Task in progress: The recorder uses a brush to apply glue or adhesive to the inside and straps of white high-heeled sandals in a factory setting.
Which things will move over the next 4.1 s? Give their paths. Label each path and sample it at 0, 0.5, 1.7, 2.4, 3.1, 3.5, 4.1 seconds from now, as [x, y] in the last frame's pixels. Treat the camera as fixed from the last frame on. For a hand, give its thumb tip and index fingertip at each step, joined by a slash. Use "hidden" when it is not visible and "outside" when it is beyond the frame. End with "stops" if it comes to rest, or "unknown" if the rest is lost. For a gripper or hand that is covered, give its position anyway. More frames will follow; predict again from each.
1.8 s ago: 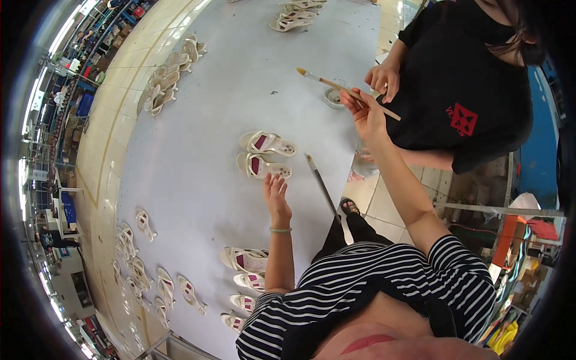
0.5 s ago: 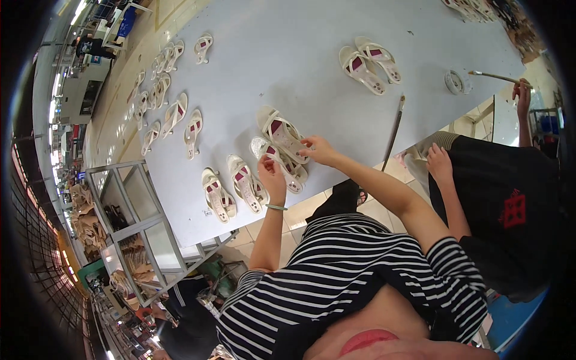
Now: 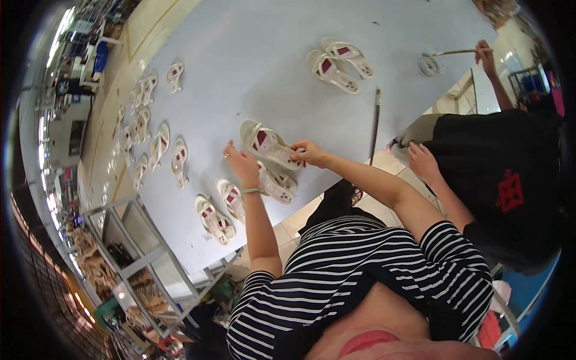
dark-handled glue brush: [375, 128] [375, 128] [375, 128] [375, 128] [375, 128] [375, 124] [391, 218]
white high-heeled sandal: [272, 146] [323, 120] [316, 135] stops
white high-heeled sandal: [348, 57] [348, 57] [372, 38] [354, 48] [359, 41] [352, 33] [352, 33]
white high-heeled sandal: [333, 72] [333, 72] [333, 72] [333, 72] [338, 47] [331, 40] [331, 40]
left hand: [240, 151]/[233, 140] [271, 97]/[262, 87] [368, 61]/[379, 43] [306, 73]/[298, 53] [317, 47]/[336, 50] [311, 84]/[313, 80] [358, 122]/[362, 104]
right hand: [290, 157]/[287, 153] [336, 137]/[332, 133] [393, 50]/[390, 54] [367, 65]/[366, 64] [369, 62]/[367, 50] [370, 126]/[377, 129] [394, 231]/[396, 229]

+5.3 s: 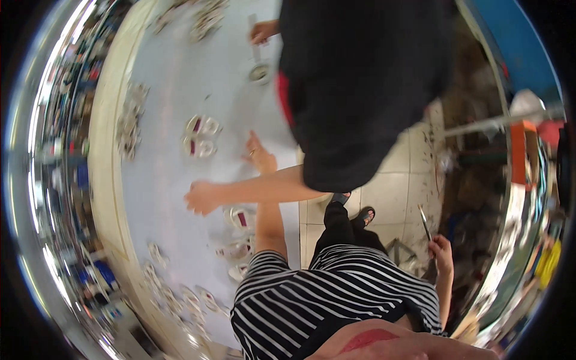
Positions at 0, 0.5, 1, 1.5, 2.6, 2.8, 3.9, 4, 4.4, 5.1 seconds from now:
dark-handled glue brush: [428, 232] [467, 250] [494, 317] [478, 342] [490, 346] [490, 345] [476, 351] [481, 346] [475, 346] [477, 342]
left hand: [278, 151]/[266, 136] [415, 174]/[427, 159] [484, 213]/[495, 213] [500, 268]/[503, 269] [500, 264]/[504, 265] [498, 265]/[500, 264] [512, 271]/[510, 268] [505, 276]/[503, 274] [494, 304]/[491, 302] [482, 308]/[495, 304]
right hand: [430, 243]/[431, 244] [454, 258]/[457, 253] [488, 318]/[493, 315] [474, 346]/[473, 345] [485, 354]/[489, 348] [484, 353]/[488, 348] [474, 354]/[476, 351] [478, 349]/[481, 345] [477, 339]/[476, 338] [480, 334]/[480, 333]

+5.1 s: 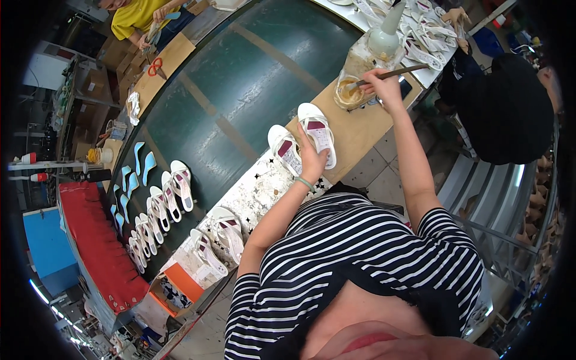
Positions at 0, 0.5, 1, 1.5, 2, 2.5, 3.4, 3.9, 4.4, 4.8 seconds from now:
dark-handled glue brush: [387, 76] [397, 84] [346, 118] [293, 136] [277, 153] [275, 152] [287, 156] [287, 152] [284, 157] [282, 151]
white high-heeled sandal: [317, 134] [242, 142] [234, 135] [235, 141] [233, 138] [231, 137] [227, 139] stops
left hand: [326, 151]/[298, 124] [246, 156]/[247, 138] [243, 156]/[224, 122] [245, 161]/[221, 126] [246, 158]/[217, 123] [247, 157]/[214, 123] [244, 159]/[211, 124] [244, 162]/[209, 129] [240, 157]/[208, 127] [240, 157]/[206, 128]
right hand: [366, 75]/[364, 77] [383, 77]/[379, 78] [338, 115]/[323, 112] [257, 138]/[248, 132] [245, 147]/[233, 140] [244, 146]/[232, 139] [249, 140]/[239, 133] [247, 139]/[241, 132] [243, 143]/[237, 135] [240, 140]/[236, 132]

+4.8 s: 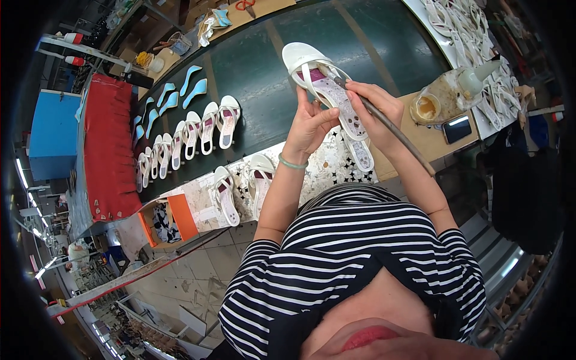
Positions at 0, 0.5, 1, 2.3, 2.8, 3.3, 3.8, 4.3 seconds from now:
dark-handled glue brush: [385, 121] [391, 100] [399, 69] [422, 119] [385, 76] [364, 78] [369, 75] [424, 78]
white high-heeled sandal: [325, 90] [333, 94] [336, 102] [310, 85] [325, 92] [333, 103] [341, 113] [323, 103]
left hand: [338, 110]/[308, 71] [338, 116]/[317, 73] [338, 129]/[324, 78] [316, 102]/[292, 68] [321, 104]/[310, 73] [330, 115]/[324, 78] [337, 125]/[332, 82] [324, 124]/[316, 87]
right hand: [351, 95]/[351, 86] [357, 84]/[354, 75] [364, 74]/[358, 70] [387, 115]/[383, 113] [378, 98]/[365, 96] [373, 109]/[355, 110] [383, 116]/[366, 119] [380, 92]/[375, 88]

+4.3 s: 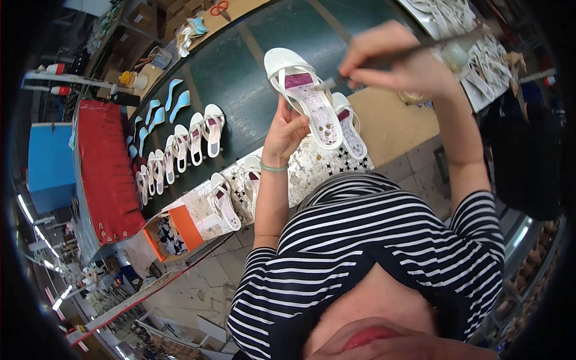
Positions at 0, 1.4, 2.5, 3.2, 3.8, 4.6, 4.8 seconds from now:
dark-handled glue brush: [400, 56] [364, 140] [406, 132] [412, 102] [449, 97] [446, 91] [455, 111]
white high-heeled sandal: [304, 96] [279, 89] [270, 92] [293, 102] [348, 60] stops
white high-heeled sandal: [349, 126] [349, 126] [349, 126] [349, 126] [349, 126] [368, 107] [365, 95]
left hand: [308, 118]/[295, 82] [314, 115]/[287, 88] [298, 121]/[270, 90] [305, 123]/[285, 96] [329, 45]/[343, 61] [339, 139]/[341, 136] [324, 136]/[324, 126]
right hand: [357, 77]/[350, 74] [332, 113]/[335, 105] [366, 124]/[369, 120] [386, 107]/[380, 100] [434, 90]/[432, 89] [435, 84]/[429, 85] [445, 101]/[441, 101]

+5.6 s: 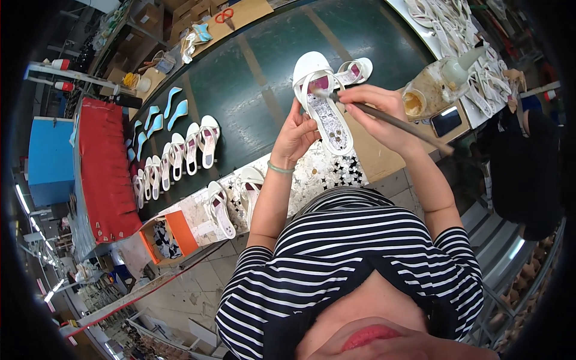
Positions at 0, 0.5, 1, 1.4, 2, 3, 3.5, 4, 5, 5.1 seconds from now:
dark-handled glue brush: [385, 117] [371, 128] [374, 128] [375, 127] [362, 132] [373, 125] [378, 106] [388, 88] [403, 117] [404, 110]
white high-heeled sandal: [322, 103] [315, 103] [317, 102] [320, 101] [319, 99] [319, 101] [319, 105] [320, 112] [303, 100] [304, 101]
left hand: [316, 121]/[311, 90] [312, 123]/[299, 85] [313, 123]/[299, 86] [315, 122]/[300, 84] [320, 124]/[301, 85] [321, 124]/[303, 85] [318, 128]/[304, 86] [317, 142]/[306, 92] [298, 119]/[285, 85] [296, 118]/[286, 86]
right hand: [351, 106]/[346, 99] [340, 114]/[332, 105] [343, 109]/[336, 99] [347, 105]/[341, 96] [336, 104]/[335, 92] [342, 100]/[341, 90] [345, 98]/[340, 91] [351, 94]/[347, 93] [367, 123]/[366, 124] [367, 122]/[367, 122]

